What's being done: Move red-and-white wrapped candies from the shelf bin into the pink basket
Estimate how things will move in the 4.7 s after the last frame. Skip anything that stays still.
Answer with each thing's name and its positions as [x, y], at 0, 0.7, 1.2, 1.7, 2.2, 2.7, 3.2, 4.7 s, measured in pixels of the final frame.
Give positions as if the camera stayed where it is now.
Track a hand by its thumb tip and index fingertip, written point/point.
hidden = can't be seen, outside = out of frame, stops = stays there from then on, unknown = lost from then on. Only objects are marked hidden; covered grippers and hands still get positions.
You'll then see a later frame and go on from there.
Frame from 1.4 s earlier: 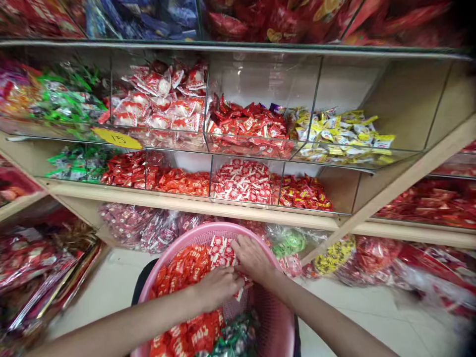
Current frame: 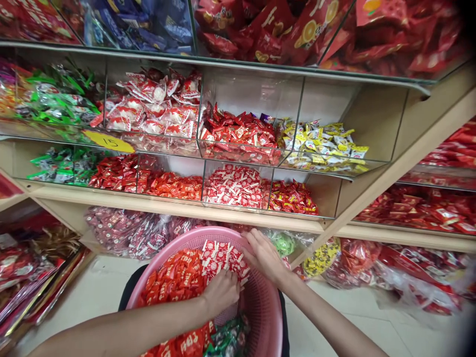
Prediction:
red-and-white wrapped candy: hidden hidden [226, 195] [230, 264] [221, 272] [224, 272] [223, 270] hidden
left hand: [236, 288]/[233, 286] [157, 231]/[157, 233] [155, 250]/[157, 255] [155, 253]/[157, 255] [154, 254]/[157, 255] [155, 254]/[158, 253] [155, 255]/[157, 255] [170, 235]/[174, 233]
right hand: [244, 247]/[240, 237] [226, 197]/[229, 195] [227, 198]/[229, 196] [238, 265]/[235, 265] [234, 279]/[225, 276] [229, 280]/[229, 271] [225, 283]/[227, 271] [229, 186]/[232, 180]

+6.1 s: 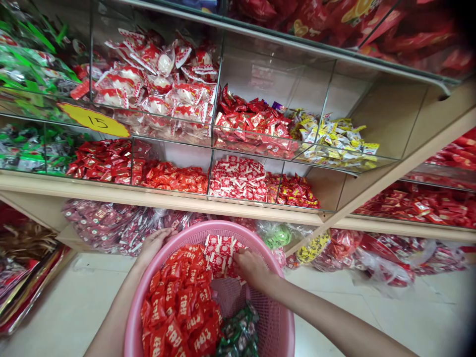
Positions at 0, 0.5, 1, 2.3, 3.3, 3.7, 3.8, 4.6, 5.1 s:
red-and-white wrapped candy: hidden hidden hidden [244, 258] [235, 257] [234, 255] [234, 256] hidden hidden
right hand: [239, 265]/[238, 265] [236, 260]/[239, 256] [231, 185]/[229, 177] [246, 264]/[245, 263] [241, 263]/[237, 263] [240, 265]/[236, 262] [236, 263]/[237, 260] [241, 178]/[240, 176] [240, 180]/[240, 182]

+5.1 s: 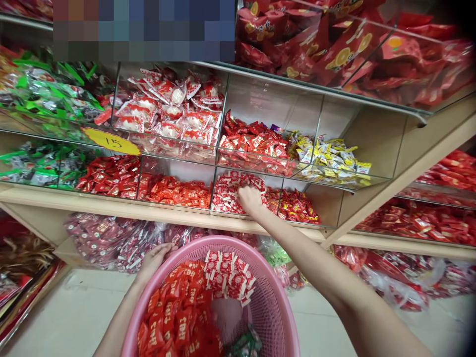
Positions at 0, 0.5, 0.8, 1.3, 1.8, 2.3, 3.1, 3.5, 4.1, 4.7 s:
red-and-white wrapped candy: hidden [244, 195] [241, 219] [253, 265] [247, 281] [243, 278] [237, 272] [235, 270] hidden hidden
right hand: [242, 195]/[242, 197] [246, 194]/[246, 196] [251, 217]/[251, 221] [257, 262]/[257, 254] [252, 282]/[250, 283] [245, 279]/[244, 280] [240, 282]/[238, 273] [236, 278]/[238, 269] [245, 198]/[243, 200] [248, 198]/[246, 198]

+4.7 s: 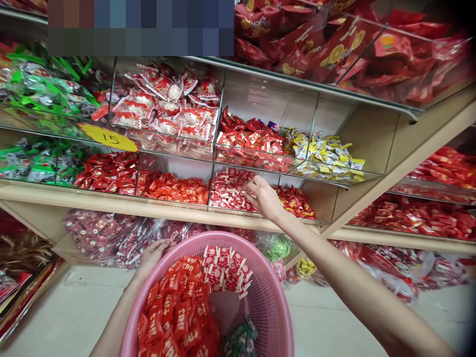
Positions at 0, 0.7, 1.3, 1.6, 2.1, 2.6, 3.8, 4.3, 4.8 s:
red-and-white wrapped candy: [242, 190] [230, 250] [226, 250] hidden hidden hidden hidden hidden hidden
red-and-white wrapped candy: hidden hidden hidden hidden hidden [238, 188] [242, 256] [242, 259] [239, 255]
right hand: [245, 194]/[243, 194] [232, 247]/[234, 244] [229, 251]/[228, 249] [232, 239]/[231, 239] [238, 192]/[240, 187] [241, 184]/[239, 185] [246, 255]/[238, 254] [247, 261]/[245, 265] [240, 253]/[243, 253]

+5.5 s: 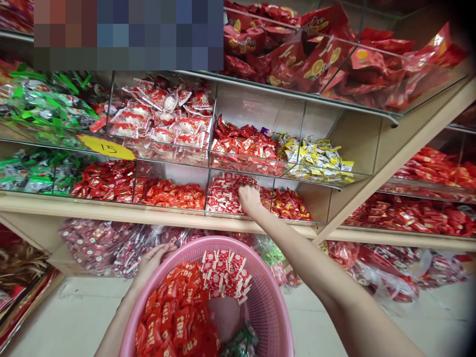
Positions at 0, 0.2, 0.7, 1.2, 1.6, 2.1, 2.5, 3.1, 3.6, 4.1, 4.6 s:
red-and-white wrapped candy: hidden [242, 194] [218, 238] [211, 253] [210, 253] hidden hidden hidden hidden hidden hidden
red-and-white wrapped candy: hidden hidden hidden hidden hidden hidden hidden [232, 197] [225, 222] [209, 259] [208, 259]
right hand: [242, 194]/[242, 193] [246, 193]/[244, 193] [221, 241]/[221, 238] [215, 254]/[214, 254] [211, 256]/[213, 251] [234, 193]/[238, 193] [233, 196]/[235, 194] [234, 198]/[234, 192] [225, 227]/[221, 218] [215, 269]/[211, 268] [215, 267]/[213, 266]

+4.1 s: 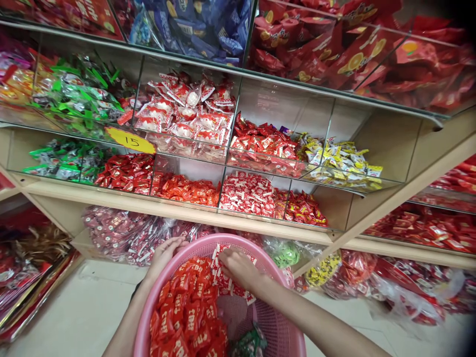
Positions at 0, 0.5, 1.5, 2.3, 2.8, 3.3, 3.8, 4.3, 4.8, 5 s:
red-and-white wrapped candy: hidden hidden [258, 194] [247, 254] [239, 253] [241, 251] hidden hidden hidden hidden
red-and-white wrapped candy: hidden hidden hidden hidden hidden hidden [266, 190] [253, 235] [250, 267] [250, 267]
right hand: [226, 266]/[222, 265] [225, 264]/[223, 263] [255, 192]/[259, 193] [248, 253]/[247, 253] [243, 250]/[241, 258] [247, 246]/[245, 252] [270, 192]/[265, 195] [262, 241]/[259, 244] [254, 277]/[256, 282] [254, 279]/[258, 283]

